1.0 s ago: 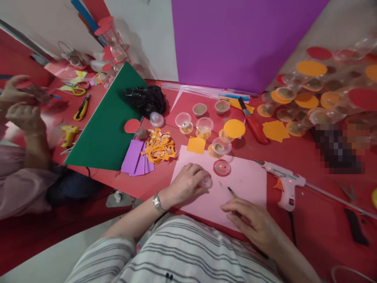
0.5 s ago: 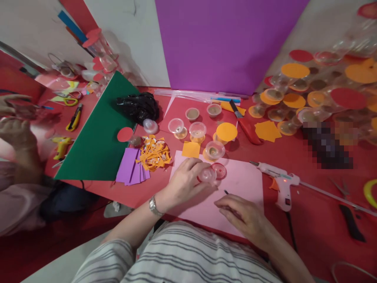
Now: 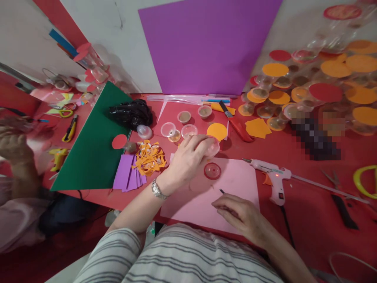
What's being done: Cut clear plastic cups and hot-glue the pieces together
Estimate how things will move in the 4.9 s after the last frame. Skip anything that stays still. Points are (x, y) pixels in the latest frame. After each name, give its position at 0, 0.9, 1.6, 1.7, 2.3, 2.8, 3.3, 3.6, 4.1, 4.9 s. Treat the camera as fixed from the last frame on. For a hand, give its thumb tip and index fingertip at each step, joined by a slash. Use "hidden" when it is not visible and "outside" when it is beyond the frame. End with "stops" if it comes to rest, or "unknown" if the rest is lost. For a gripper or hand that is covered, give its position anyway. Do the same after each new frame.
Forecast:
clear plastic cup with red rim: (211, 147) (183, 170) stops
clear plastic cup with red rim: (212, 171) (214, 173) (215, 179) (213, 182) (213, 183) (216, 185) (214, 181) (215, 182) (214, 183) (212, 182)
left hand: (206, 151)/(214, 141) (178, 172)/(184, 169) (219, 198)/(213, 171) (219, 196)/(213, 172) (219, 193)/(215, 171) (223, 195)/(220, 176) (216, 189)/(215, 173) (214, 189)/(216, 174) (214, 190)/(219, 177) (214, 187)/(217, 174)
right hand: (219, 208)/(213, 210) (212, 177)/(214, 169) (212, 185)/(211, 172) (212, 187)/(210, 175) (221, 182)/(222, 188) (225, 182)/(229, 196) (223, 183)/(221, 186) (222, 185)/(222, 187) (222, 187)/(225, 192) (221, 187)/(221, 188)

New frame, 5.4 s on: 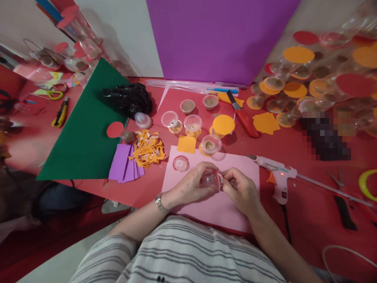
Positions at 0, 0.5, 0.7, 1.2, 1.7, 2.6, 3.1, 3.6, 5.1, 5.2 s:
craft knife with wooden handle: hidden hidden hidden hidden hidden (234, 200) (229, 197) (226, 197) (228, 182) (226, 182)
red and white paper disc: (221, 182) (220, 178) (220, 179) (220, 180) (223, 181) (214, 178) (215, 177) (214, 176) hidden hidden
left hand: (217, 191)/(217, 171) (213, 190)/(214, 170) (213, 189)/(215, 169) (215, 194)/(224, 174) (221, 196)/(230, 173) (209, 186)/(212, 171) (211, 186)/(210, 171) (212, 187)/(212, 170) (214, 189)/(218, 177) (214, 187)/(219, 176)
right hand: (221, 180)/(224, 184) (223, 179)/(225, 185) (218, 183)/(218, 179) (213, 185)/(217, 177) (217, 186)/(222, 177) (229, 199)/(232, 196) (223, 196)/(224, 197) (221, 193)/(222, 199) (216, 187)/(217, 179) (217, 186)/(217, 181)

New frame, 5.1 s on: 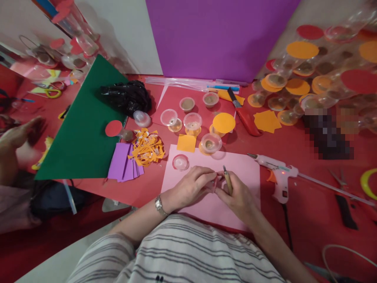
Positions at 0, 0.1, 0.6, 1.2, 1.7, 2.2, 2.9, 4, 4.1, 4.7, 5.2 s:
clear plastic cup with red rim: (212, 184) (214, 185) (215, 186) (213, 186) (211, 183) (204, 145) (208, 143) (217, 143) (219, 143) (219, 143) (218, 179)
craft knife with wooden handle: (228, 181) (226, 181) (223, 181) (228, 180) (231, 177) (232, 136) (234, 141) (239, 144) (240, 143) (239, 142) (231, 173)
red and white paper disc: hidden hidden hidden (221, 185) (223, 182) (221, 141) (225, 139) (231, 142) (233, 142) (232, 141) (228, 163)
left hand: (214, 189)/(218, 176) (213, 187)/(219, 176) (214, 188)/(220, 176) (219, 197)/(220, 178) (217, 197)/(214, 175) (212, 155)/(212, 137) (209, 154)/(214, 127) (205, 140)/(224, 134) (205, 140)/(224, 133) (203, 142)/(224, 131) (211, 189)/(222, 172)
right hand: (216, 186)/(217, 178) (217, 185)/(217, 180) (216, 183)/(215, 183) (221, 181)/(227, 190) (221, 178)/(226, 189) (222, 141)/(242, 151) (221, 137)/(226, 150) (231, 145)/(231, 153) (231, 144)/(230, 151) (228, 143)/(229, 150) (222, 172)/(236, 184)

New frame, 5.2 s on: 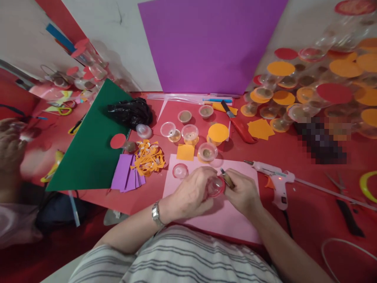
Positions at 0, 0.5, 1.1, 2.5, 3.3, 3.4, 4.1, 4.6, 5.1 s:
clear plastic cup with red rim: (215, 186) (203, 183) (212, 186) (218, 196) stops
craft knife with wooden handle: (228, 181) (239, 183) (241, 182) (244, 184) (239, 192) (243, 198) (239, 187) (247, 195) (243, 188)
red and white paper disc: (226, 171) (224, 190) (223, 185) (220, 183) (217, 182) (217, 185) (224, 184) (189, 189) (157, 176)
left hand: (209, 196)/(219, 179) (209, 187)/(200, 176) (226, 194)/(219, 182) (222, 181)/(218, 182) (220, 176)/(216, 183) (219, 175)/(214, 181) (226, 185)/(224, 189) (188, 184)/(185, 184) (158, 174)/(157, 171)
right hand: (220, 179)/(234, 191) (222, 181)/(225, 188) (226, 180)/(230, 189) (224, 181)/(225, 184) (223, 184)/(221, 190) (223, 188)/(220, 192) (220, 186)/(229, 187) (226, 189)/(231, 190) (227, 183)/(231, 183)

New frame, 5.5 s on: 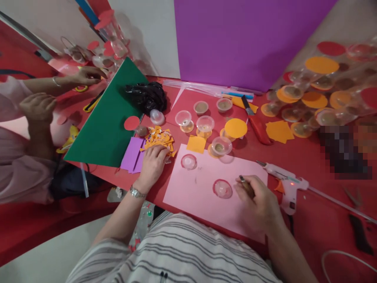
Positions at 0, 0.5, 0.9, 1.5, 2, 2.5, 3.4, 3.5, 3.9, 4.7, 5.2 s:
clear plastic cup with red rim: (223, 189) (230, 180) (235, 153) (230, 169) (243, 174) (244, 182) (235, 182) (236, 182) (236, 181) (230, 185) (231, 181)
craft knife with wooden handle: (248, 188) (248, 185) (251, 158) (251, 183) (250, 198) (241, 207) stops
left hand: (167, 155)/(169, 151) (165, 155)/(168, 150) (177, 155)/(180, 151) (235, 183)/(231, 156) (246, 191)/(245, 164) (254, 199)/(243, 170) (246, 175)/(235, 181) (246, 175)/(235, 182) (245, 176)/(236, 178) (241, 169)/(236, 180) (236, 165)/(234, 178)
right hand: (235, 184)/(236, 183) (230, 185)/(233, 173) (230, 157)/(237, 143) (239, 182)/(238, 169) (248, 187)/(243, 182) (244, 182)/(244, 172) (243, 174)/(239, 184) (243, 175)/(238, 184) (240, 173)/(242, 186) (237, 181)/(240, 196) (244, 178)/(248, 195)

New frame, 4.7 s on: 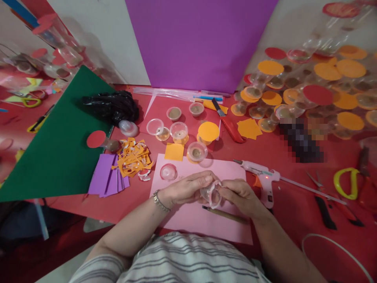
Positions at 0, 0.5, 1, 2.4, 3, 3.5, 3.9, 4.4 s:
clear plastic cup with red rim: (211, 194) (211, 190) (213, 193) (212, 183) (215, 187) (213, 183) (211, 183) (213, 189)
left hand: (216, 178)/(215, 188) (212, 174)/(214, 185) (221, 177)/(217, 195) (225, 200)/(213, 183) (218, 195)/(221, 187) (226, 206)/(216, 180) (225, 197)/(217, 181) (212, 186)/(220, 187)
right hand: (217, 188)/(223, 203) (222, 186)/(230, 201) (218, 184)/(225, 193) (217, 182)/(228, 194) (223, 185)/(228, 201) (218, 180)/(226, 190) (217, 180)/(226, 192) (223, 186)/(230, 201)

